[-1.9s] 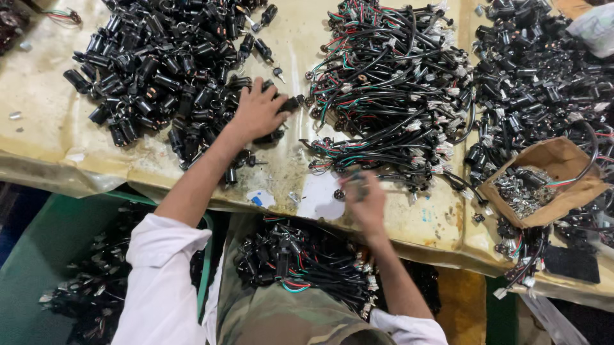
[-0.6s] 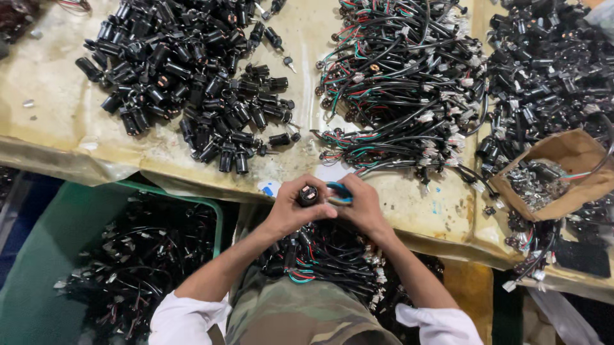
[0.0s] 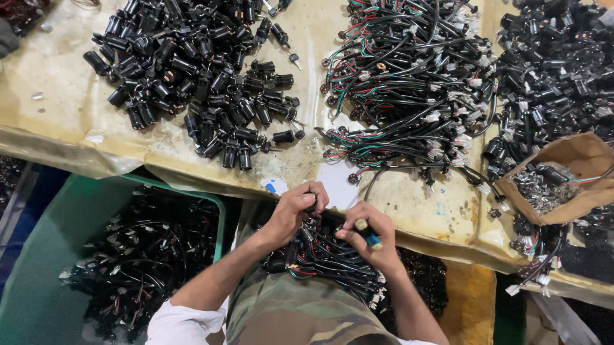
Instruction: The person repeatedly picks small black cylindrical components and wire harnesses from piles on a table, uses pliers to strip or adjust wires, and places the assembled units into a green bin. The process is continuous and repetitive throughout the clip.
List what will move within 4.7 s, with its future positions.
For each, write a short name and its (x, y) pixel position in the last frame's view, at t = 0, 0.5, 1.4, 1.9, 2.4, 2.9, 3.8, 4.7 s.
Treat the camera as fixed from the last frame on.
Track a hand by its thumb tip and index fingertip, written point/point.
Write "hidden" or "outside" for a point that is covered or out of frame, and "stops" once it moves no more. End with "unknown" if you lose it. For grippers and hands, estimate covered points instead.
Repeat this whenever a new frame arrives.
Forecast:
blue-handled pliers: (368, 235) (369, 223) (354, 223) (341, 222) (349, 229) (420, 243) (351, 199) (362, 205)
black cylindrical switch: (311, 200) (306, 199) (304, 201) (306, 233) (313, 239) hidden hidden hidden
black cylindrical switch: (283, 137) (283, 137) (283, 137) (283, 137) (283, 137) (283, 137) (283, 137) (317, 197)
black wire harness: (370, 187) (366, 185) (350, 194) (334, 181) (347, 186) (362, 223) hidden hidden
left hand: (309, 197)/(318, 209) (304, 189)/(313, 197) (318, 209)/(314, 193) (319, 250)/(322, 237) (326, 247)/(325, 232) (357, 306)/(348, 286) (299, 174)/(301, 154) (316, 187)/(326, 196)
right hand: (338, 233)/(349, 227) (341, 220)/(350, 215) (326, 222)/(332, 219) (314, 233)/(323, 225) (321, 228)/(331, 225) (445, 242)/(406, 263) (345, 196)/(347, 186) (350, 204)/(357, 197)

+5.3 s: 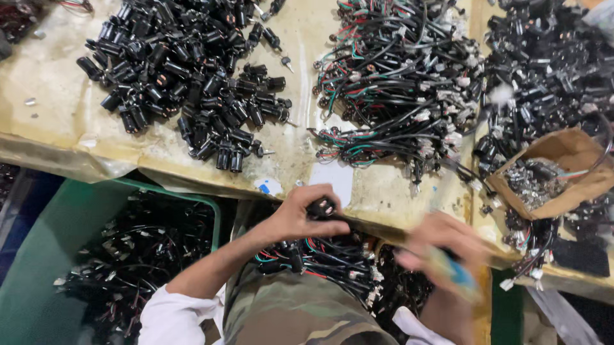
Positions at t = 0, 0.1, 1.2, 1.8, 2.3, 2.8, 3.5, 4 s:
blue-handled pliers: (449, 271) (386, 221) (415, 265) (377, 126) (332, 191) (385, 203) (350, 213) (414, 252)
black cylindrical switch: (321, 207) (327, 213) (337, 273) hidden hidden hidden hidden hidden
black cylindrical switch: hidden hidden hidden hidden (286, 115) (320, 199) (319, 221) (341, 262)
black wire harness: (446, 177) (401, 156) (356, 216) hidden hidden hidden hidden hidden
black wire harness: hidden hidden hidden hidden (369, 153) (379, 153) (329, 174) (349, 209)
left hand: (341, 230)/(334, 214) (343, 232)/(346, 215) (354, 286)/(342, 272) (307, 247)/(327, 226) (292, 125)/(286, 111) (334, 217)/(337, 202) (330, 234)/(328, 221) (357, 274)/(342, 261)
right hand: (402, 248)/(415, 242) (366, 217)/(376, 210) (409, 269)/(382, 271) (373, 129)/(381, 121) (335, 196)/(335, 177) (351, 203)/(357, 197) (329, 216)/(340, 213) (402, 262)/(379, 262)

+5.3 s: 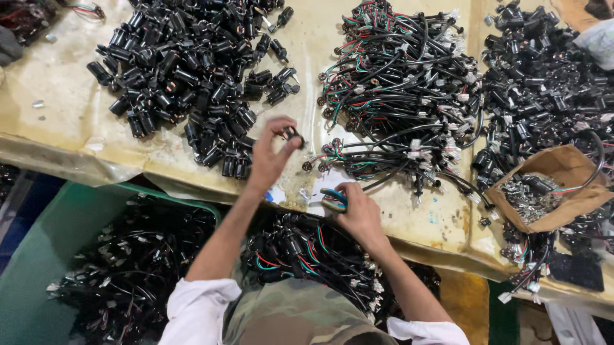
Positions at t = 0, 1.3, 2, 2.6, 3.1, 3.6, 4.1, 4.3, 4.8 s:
blue-handled pliers: (334, 199) (346, 204) (383, 245) (345, 227) (405, 273) (351, 146) (475, 133) (453, 177) (370, 175)
black cylindrical switch: (293, 137) (319, 201) (331, 243) (316, 237) (333, 287) hidden hidden hidden hidden
black wire harness: (380, 181) (379, 172) (351, 196) (329, 196) (341, 226) (333, 290) hidden hidden hidden
black wire harness: hidden hidden hidden hidden hidden hidden (383, 152) (398, 168) hidden
left hand: (299, 139)/(292, 125) (333, 220)/(337, 199) (340, 255)/(338, 238) (324, 249)/(320, 238) (347, 300)/(327, 286) (292, 293)/(318, 267) (286, 182)/(277, 157) (288, 162)/(276, 131) (322, 24)/outside
right hand: (335, 206)/(341, 190) (336, 214)/(343, 193) (340, 248)/(355, 239) (328, 229)/(331, 226) (396, 289)/(374, 286) (334, 154)/(352, 144) (474, 119)/(475, 116) (427, 179)/(419, 174) (369, 179)/(375, 169)

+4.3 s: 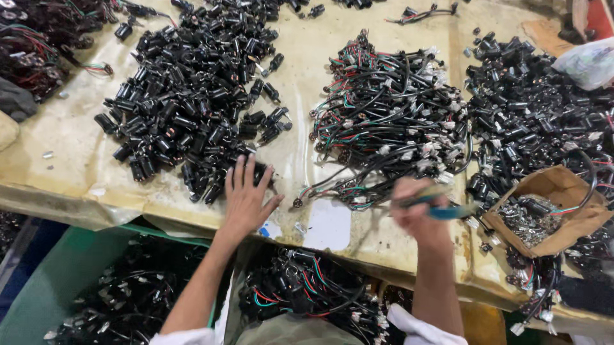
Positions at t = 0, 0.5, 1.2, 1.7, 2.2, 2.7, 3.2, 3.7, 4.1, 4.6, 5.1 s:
blue-handled pliers: (436, 204) (364, 204) (364, 203) (365, 203) (365, 201) (363, 203) (369, 214) (356, 243) (348, 223) (357, 225) (378, 307)
black cylindrical switch: hidden hidden hidden hidden hidden hidden (306, 144) (330, 171) (319, 247) (329, 275) (342, 304)
black wire harness: (384, 197) hidden hidden hidden hidden hidden (409, 203) (403, 218) (396, 207) (402, 213) (380, 245)
left hand: (280, 196)/(268, 166) (308, 65)/(291, 39) (278, 138)/(278, 122) (217, 137)/(184, 121) (215, 142)/(192, 125) (214, 140)/(191, 121) (295, 148)/(315, 140) (341, 182)/(331, 165) (317, 251)/(323, 255) (344, 282)/(348, 268) (350, 322)/(357, 307)
right hand: (412, 207)/(404, 203) (362, 207)/(367, 197) (370, 211)/(368, 194) (369, 214)/(370, 195) (363, 207)/(368, 194) (364, 208)/(367, 195) (363, 217)/(372, 211) (348, 251)/(359, 242) (353, 233)/(353, 218) (354, 234)/(361, 222) (365, 316)/(367, 300)

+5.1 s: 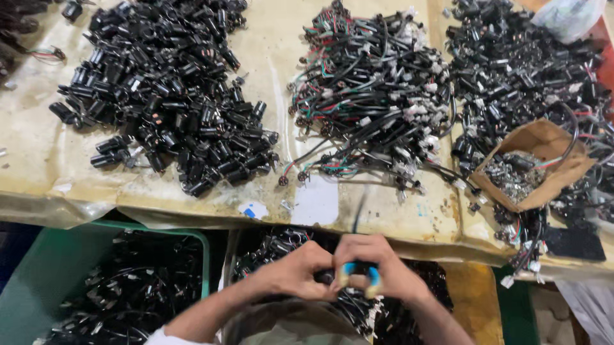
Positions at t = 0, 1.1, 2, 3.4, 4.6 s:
blue-handled pliers: (359, 276) (308, 189) (309, 205) (312, 245) (372, 258)
black cylindrical switch: hidden hidden (283, 197) (281, 226) (313, 265)
black wire harness: (358, 216) (337, 296) hidden hidden hidden
black wire harness: hidden hidden (326, 163) (322, 196) (337, 251)
left hand: (334, 293)/(340, 279) (297, 323)/(318, 294) (268, 184)/(294, 183) (276, 213)/(282, 220) (324, 280)/(323, 265)
right hand: (347, 286)/(348, 271) (295, 199)/(297, 186) (309, 222)/(305, 199) (296, 240)/(305, 233) (338, 258)/(344, 250)

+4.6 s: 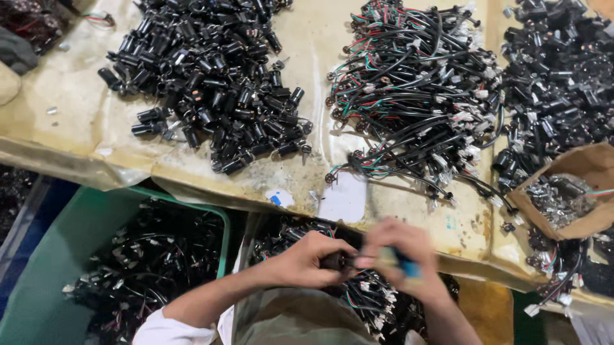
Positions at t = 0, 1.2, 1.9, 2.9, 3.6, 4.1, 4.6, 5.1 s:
blue-handled pliers: (400, 264) (475, 296) (341, 198) (416, 241) (369, 263) (424, 284) (418, 202) (421, 211)
black cylindrical switch: (335, 261) (321, 278) hidden hidden hidden hidden hidden hidden
black cylindrical switch: (288, 149) (288, 149) (292, 146) (309, 197) (332, 262) (348, 297) hidden hidden
black wire harness: hidden hidden (376, 161) (396, 191) (338, 208) (351, 231) (343, 306) hidden
left hand: (344, 277)/(345, 263) (326, 301)/(340, 287) (295, 157)/(288, 141) (319, 202)/(322, 192) (345, 286)/(342, 272) (354, 305)/(350, 292) (316, 325)/(325, 310) (288, 139)/(286, 127)
right hand: (364, 258)/(371, 252) (436, 314)/(423, 293) (336, 208)/(342, 187) (385, 229)/(398, 226) (347, 268)/(353, 261) (447, 303)/(403, 292) (384, 196)/(394, 195) (390, 194)/(393, 195)

